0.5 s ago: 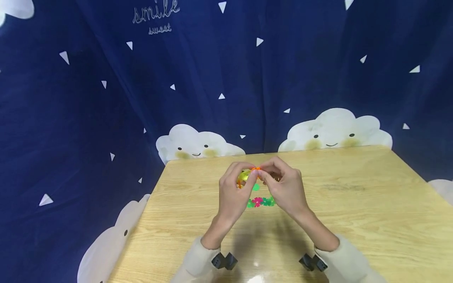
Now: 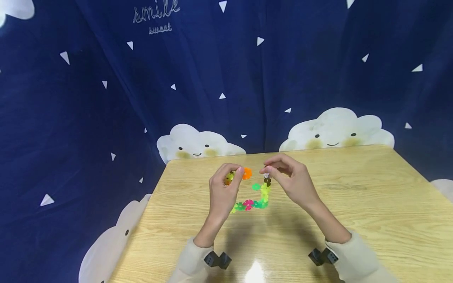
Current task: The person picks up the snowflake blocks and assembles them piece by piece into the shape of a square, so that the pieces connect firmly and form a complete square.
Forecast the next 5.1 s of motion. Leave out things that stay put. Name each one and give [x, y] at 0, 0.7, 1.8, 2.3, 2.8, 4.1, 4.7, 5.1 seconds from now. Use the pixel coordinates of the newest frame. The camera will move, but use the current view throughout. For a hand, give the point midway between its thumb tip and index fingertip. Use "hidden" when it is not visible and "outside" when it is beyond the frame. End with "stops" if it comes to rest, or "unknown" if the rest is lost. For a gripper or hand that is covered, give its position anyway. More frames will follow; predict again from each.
multicolored snowflake block frame: [248, 191] [222, 186] [219, 185] [225, 187] [229, 187] [249, 193] [253, 195] [256, 198]
green snowflake block: [256, 187] [256, 187] [258, 189] [265, 192] [269, 186] [261, 167] [259, 174] [259, 177]
left hand: [247, 169] [215, 164] [212, 163] [217, 165] [221, 165] [244, 169] [249, 171] [251, 173]
right hand: [267, 167] [277, 163] [258, 190] [264, 193] [271, 185] [265, 166] [261, 172] [263, 174]

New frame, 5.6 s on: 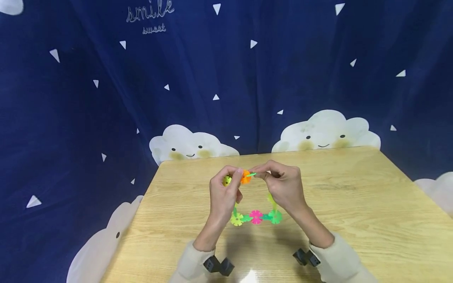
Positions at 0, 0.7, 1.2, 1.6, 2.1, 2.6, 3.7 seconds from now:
multicolored snowflake block frame: [252, 198] [249, 192] [254, 188] [257, 187] [260, 188] [264, 192] [271, 190]
green snowflake block: [253, 175] [248, 167] [253, 164] [260, 169] [265, 172] [267, 175] [277, 173]
left hand: [247, 173] [239, 168] [248, 165] [255, 170] [260, 173] [262, 175] [254, 182]
right hand: [258, 173] [285, 156] [275, 166] [277, 167] [276, 169] [276, 169] [286, 173]

